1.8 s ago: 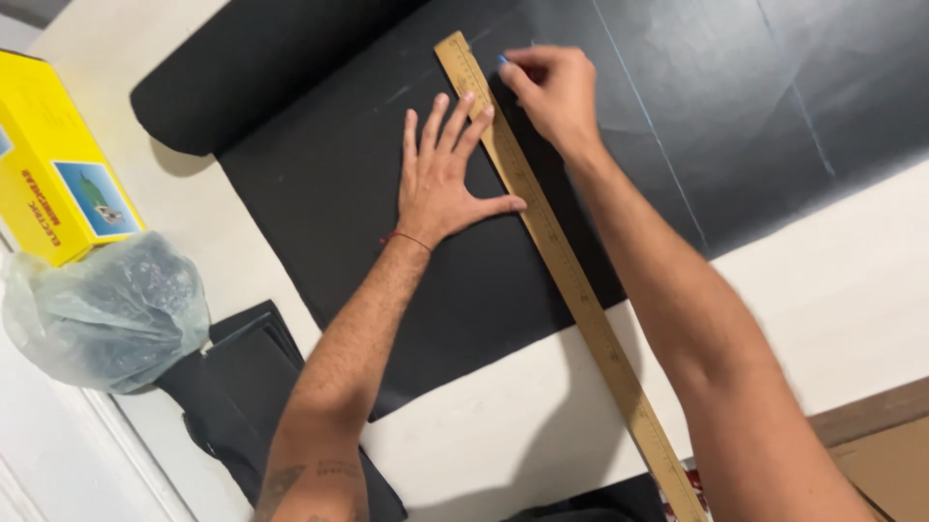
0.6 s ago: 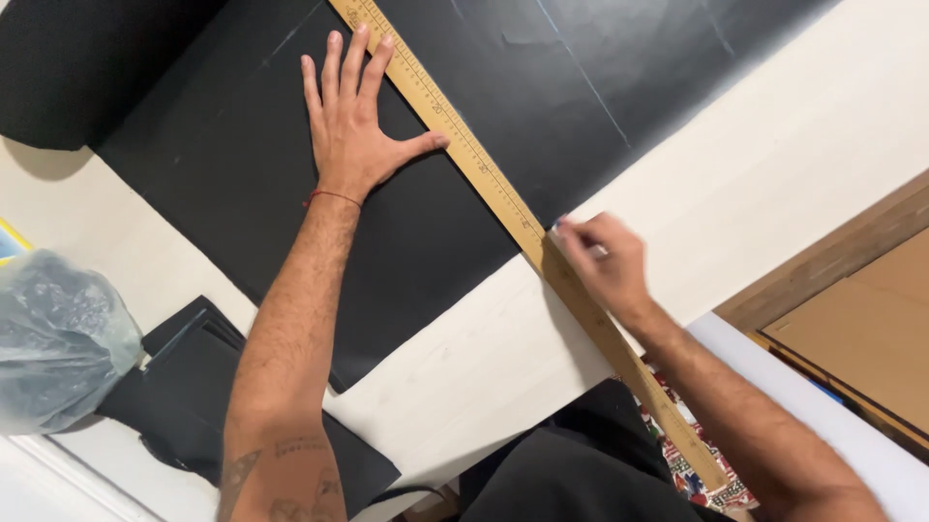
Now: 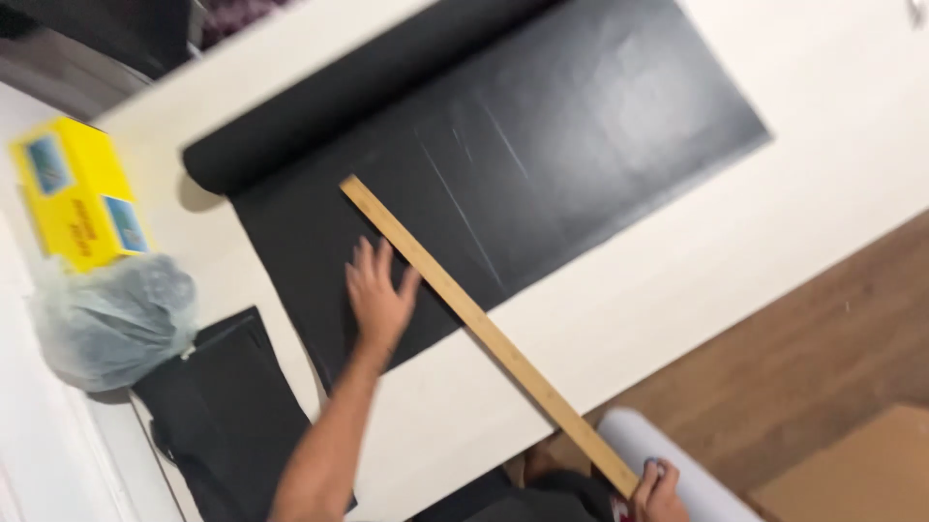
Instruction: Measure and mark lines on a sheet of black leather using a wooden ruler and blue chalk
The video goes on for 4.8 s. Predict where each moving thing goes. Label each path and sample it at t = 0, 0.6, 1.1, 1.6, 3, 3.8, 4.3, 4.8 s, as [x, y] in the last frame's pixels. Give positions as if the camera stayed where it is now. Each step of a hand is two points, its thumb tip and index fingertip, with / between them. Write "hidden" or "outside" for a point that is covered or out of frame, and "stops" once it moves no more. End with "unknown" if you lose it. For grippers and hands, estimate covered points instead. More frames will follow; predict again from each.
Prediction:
long wooden ruler: [489, 335] [526, 382] [514, 483] [603, 339] [835, 139] [623, 156] [566, 120] [531, 61]
blue tailor's chalk: [669, 381] [778, 477] outside [905, 430] hidden hidden [621, 81] hidden
left hand: [416, 270]/[384, 241] [471, 348]/[501, 344] outside/[414, 468] [437, 421]/[461, 353] [828, 425]/[753, 307] [441, 329]/[434, 323] [363, 234]/[370, 231] [361, 193]/[366, 198]
right hand: [648, 465]/[656, 461] [777, 474]/[781, 467] outside [853, 408]/[893, 405] [794, 171]/[840, 125] [640, 162]/[662, 129] [590, 127]/[626, 93] [519, 125]/[527, 97]

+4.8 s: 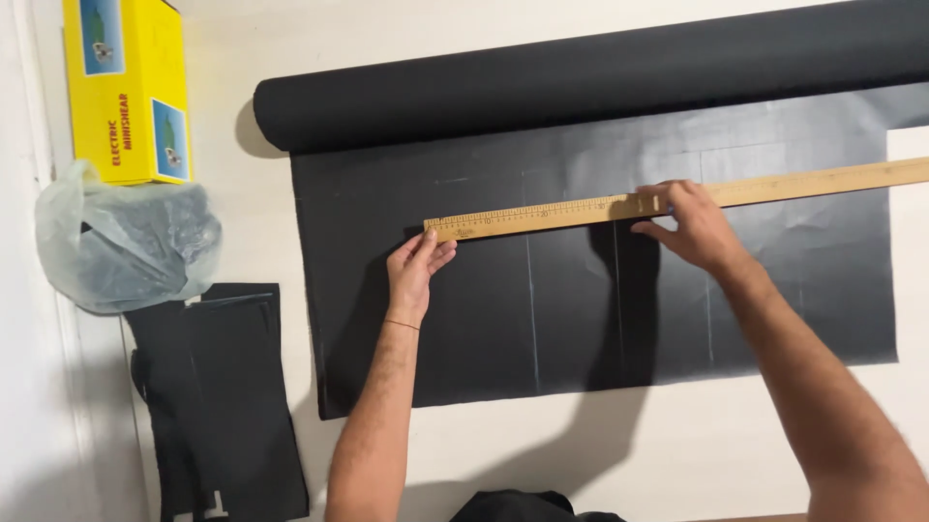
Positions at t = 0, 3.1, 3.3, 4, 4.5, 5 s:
long wooden ruler: [697, 196] [722, 183] [722, 183] [663, 175] [646, 163] [631, 163]
right hand: [636, 228]/[662, 207] [755, 372]/[789, 365] [791, 399]/[790, 391] [570, 235]/[587, 230] stops

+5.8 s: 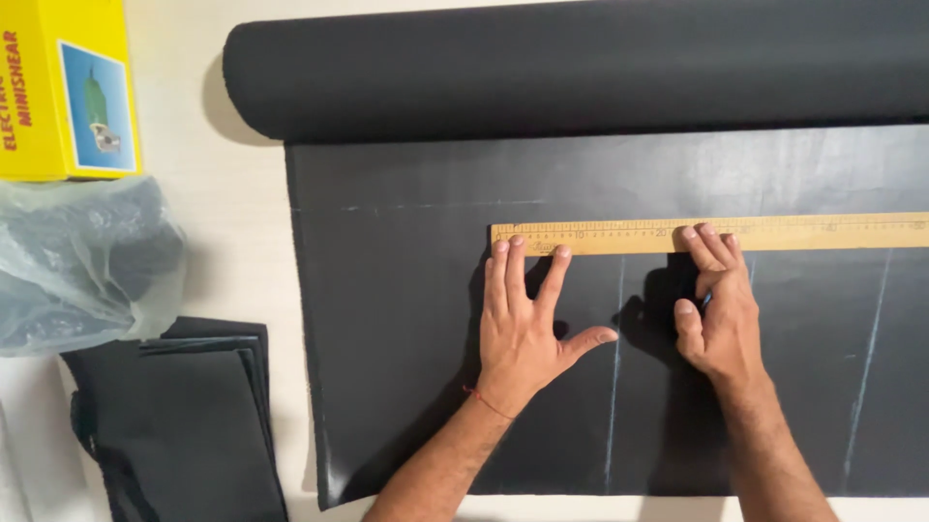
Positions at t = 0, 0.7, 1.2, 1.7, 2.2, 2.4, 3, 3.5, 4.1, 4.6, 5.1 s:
long wooden ruler: [748, 233] [832, 231] [856, 231] [815, 240] [803, 266] [802, 309] [787, 367] [768, 370] [746, 383] [690, 374] [685, 368]
blue tailor's chalk: [704, 302] [715, 297] [824, 299] [746, 218] [709, 296] [705, 339] [707, 394] [708, 393] [645, 327] [506, 338] [511, 329]
left hand: [618, 338]/[564, 248] [636, 345]/[579, 248] [635, 350]/[579, 248] [632, 345]/[578, 247] [629, 371]/[584, 275] [625, 409]/[582, 311] [627, 466]/[585, 370] [629, 471]/[585, 375] [626, 467]/[578, 376] [617, 471]/[573, 375] [623, 463]/[577, 372]
right hand: [682, 300]/[694, 297] [682, 295]/[698, 294] [847, 285]/[811, 291] [752, 222]/[744, 209] [701, 295]/[707, 286] [697, 334]/[703, 319] [696, 392]/[700, 383] [702, 394]/[703, 381] [645, 336]/[650, 310] [505, 336]/[506, 327] [505, 326]/[508, 321]

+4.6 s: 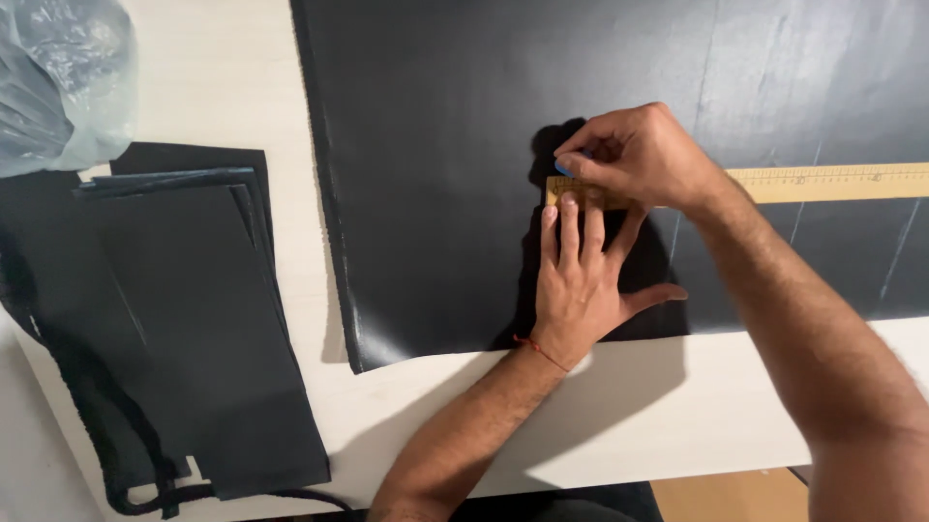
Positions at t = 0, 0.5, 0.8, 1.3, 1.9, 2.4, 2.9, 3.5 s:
long wooden ruler: [777, 184] [762, 184] [756, 180] [774, 185] [829, 216] [836, 289] [813, 278] [778, 283]
blue tailor's chalk: [563, 167] [566, 159] [564, 158] [581, 138] [812, 233] [800, 309] [807, 303] [831, 256]
left hand: [687, 298]/[644, 200] [686, 295]/[643, 200] [684, 292]/[640, 200] [686, 292]/[642, 201] [679, 321]/[639, 232] [679, 380]/[641, 294] [677, 376]/[640, 290] [672, 375]/[632, 288]
right hand: [564, 162]/[562, 156] [560, 155]/[562, 151] [557, 159]/[562, 152] [590, 113]/[591, 120] [825, 241]/[822, 186] [815, 311]/[807, 290] [822, 307]/[808, 292] [830, 257]/[830, 247]

